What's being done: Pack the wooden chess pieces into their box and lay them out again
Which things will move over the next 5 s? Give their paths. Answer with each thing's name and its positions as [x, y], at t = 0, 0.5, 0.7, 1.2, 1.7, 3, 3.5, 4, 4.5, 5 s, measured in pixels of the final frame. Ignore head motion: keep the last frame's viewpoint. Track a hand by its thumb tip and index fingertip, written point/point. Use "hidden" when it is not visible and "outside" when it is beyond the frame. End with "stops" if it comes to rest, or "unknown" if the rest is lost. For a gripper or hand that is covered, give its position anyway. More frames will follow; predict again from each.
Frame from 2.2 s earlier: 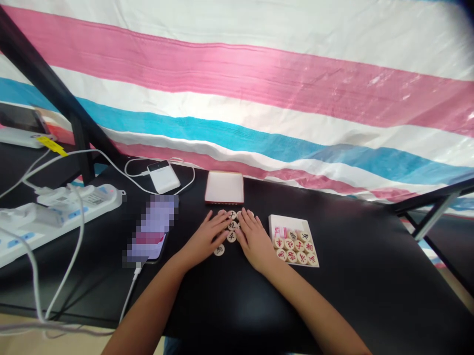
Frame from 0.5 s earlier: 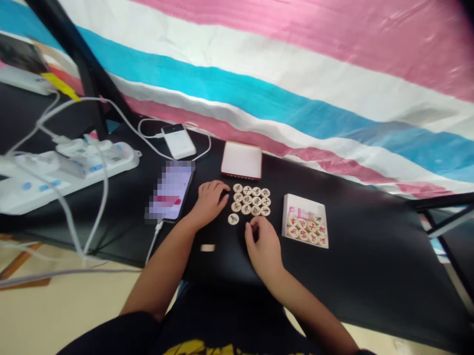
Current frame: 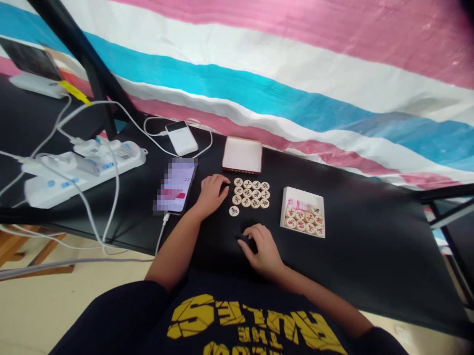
wooden chess piece with black character: [237, 236] [263, 234] [259, 238] [255, 228] [245, 215] [244, 211] stops
wooden chess piece with black character: hidden hidden hidden hidden hidden [321, 211] [254, 214] stops
wooden chess piece with black character: hidden hidden hidden hidden hidden hidden hidden [312, 210] [293, 202] [263, 216]
left hand: [227, 188]/[228, 185] [227, 188]/[229, 185] [227, 189]/[229, 185] [227, 191]/[229, 186] [228, 193]/[229, 187] [234, 194]/[238, 182] stops
right hand: [243, 241]/[244, 237] [274, 209]/[270, 209] [259, 239]/[261, 226] [254, 233]/[254, 222] [249, 223]/[248, 216] [315, 207]/[318, 205] [262, 214]/[264, 211] [312, 208]/[313, 212] [297, 204]/[295, 203] [267, 220]/[264, 208]

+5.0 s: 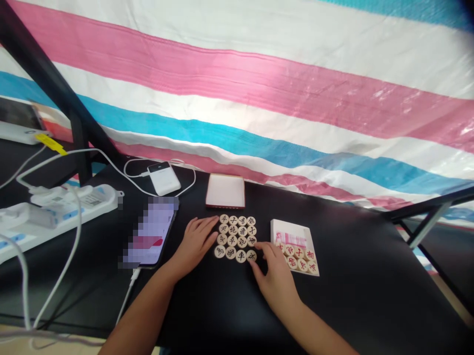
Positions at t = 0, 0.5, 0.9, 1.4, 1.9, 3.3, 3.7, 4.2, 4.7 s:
red box lid with white interior: [225, 191] [225, 191] [225, 191] [225, 191] [225, 191] [325, 219] [352, 235] stops
wooden chess piece with red character: hidden hidden hidden hidden hidden hidden hidden [281, 242] [261, 245]
left hand: [215, 233]/[220, 219] [222, 252]/[220, 220] [223, 262]/[222, 221] [224, 249]/[218, 216] [220, 229]/[220, 216] [213, 230]/[213, 226] [213, 229]/[212, 225] [209, 228]/[210, 225] [207, 229]/[210, 227]
right hand: [256, 260]/[252, 247] [253, 264]/[251, 244] [238, 259]/[243, 230] [245, 250]/[255, 226] [258, 237]/[260, 217] [350, 246]/[348, 257] [377, 259]/[377, 266] [279, 248]/[279, 243] [265, 251]/[266, 247]

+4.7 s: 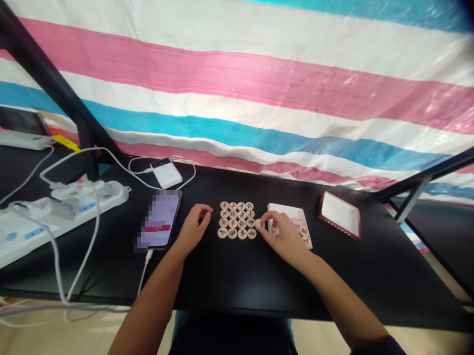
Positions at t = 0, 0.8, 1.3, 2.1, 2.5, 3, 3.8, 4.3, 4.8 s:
wooden chess piece with red character: [258, 224] [223, 242] stops
wooden chess piece with red character: hidden hidden [284, 228] [234, 244] stops
wooden chess piece with red character: hidden hidden hidden hidden hidden [276, 225] [243, 248] [242, 242] [242, 242]
right hand: [262, 226]/[263, 224] [234, 241]/[231, 235] [285, 227]/[287, 225] [238, 249]/[231, 244] [262, 229]/[259, 226] [276, 226]/[275, 224] [247, 251]/[241, 245] [259, 241]/[253, 233] [279, 236]/[278, 231]

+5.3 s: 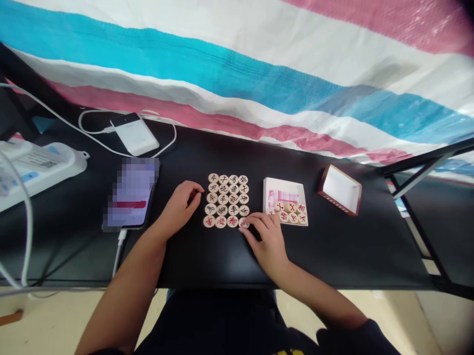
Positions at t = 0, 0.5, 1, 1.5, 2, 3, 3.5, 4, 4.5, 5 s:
wooden chess piece with red character: hidden [286, 207] [228, 227] [217, 232] [207, 237] [201, 233] [202, 233] stops
wooden chess piece with red character: hidden hidden hidden hidden hidden hidden hidden hidden [293, 208] [260, 220]
left hand: [200, 195]/[203, 193] [200, 195]/[203, 194] [199, 195]/[203, 194] [198, 195]/[203, 194] [198, 195]/[204, 195] [198, 195]/[202, 192] [204, 230]/[208, 193] [203, 212]/[206, 193] [206, 219]/[208, 195] [202, 209]/[207, 196]
right hand: [245, 229]/[243, 224] [285, 205]/[289, 203] [231, 231]/[233, 225] [212, 246]/[198, 242] [221, 251]/[204, 243] [237, 233]/[219, 224] [292, 205]/[293, 200] [290, 204]/[290, 201] [292, 206]/[291, 203] [262, 225]/[260, 218]

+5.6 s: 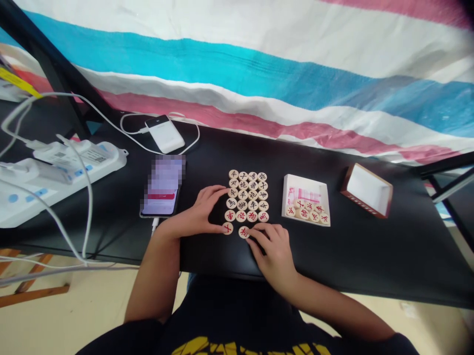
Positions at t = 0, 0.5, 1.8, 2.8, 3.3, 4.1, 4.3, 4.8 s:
wooden chess piece with red character: hidden hidden hidden hidden hidden [297, 206] [294, 205] [265, 225]
left hand: [229, 230]/[232, 191] [230, 227]/[230, 190] [223, 199]/[226, 189] stops
right hand: [253, 239]/[246, 232] [256, 233]/[248, 225] [259, 231]/[261, 230] [254, 241]/[249, 235] [255, 239]/[245, 231] [298, 202]/[301, 200] [296, 213]/[293, 205] [275, 230]/[272, 223]

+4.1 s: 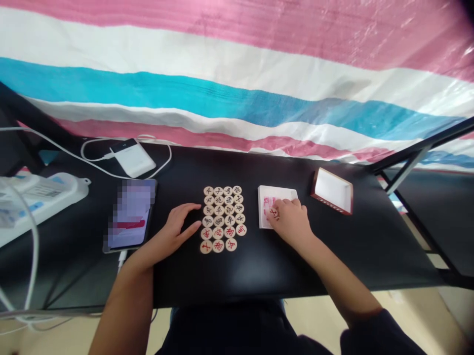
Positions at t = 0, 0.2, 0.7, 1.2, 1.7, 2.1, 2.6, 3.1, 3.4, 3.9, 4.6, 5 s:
wooden chess piece with red character: [272, 216] [267, 217] [241, 241] [241, 243] [241, 243] [241, 243] [241, 243] [241, 243] [241, 243] [241, 243] [241, 243] hidden
wooden chess piece with red character: hidden hidden hidden [277, 223] [206, 270] [203, 263] stops
wooden chess piece with red character: hidden hidden hidden hidden hidden hidden [275, 225] [273, 224] [222, 265] [215, 263] stops
wooden chess piece with red character: hidden hidden hidden hidden hidden hidden hidden hidden hidden hidden [287, 216] [234, 257]
right hand: [272, 213]/[274, 210] [268, 225]/[265, 217] [250, 245]/[246, 238] [277, 224]/[279, 223] [210, 276]/[205, 272] [213, 264]/[204, 262] [276, 226]/[276, 225] [272, 224]/[270, 223] [230, 267]/[218, 260] [228, 270]/[212, 268] [282, 214]/[284, 214] [241, 259]/[236, 254]

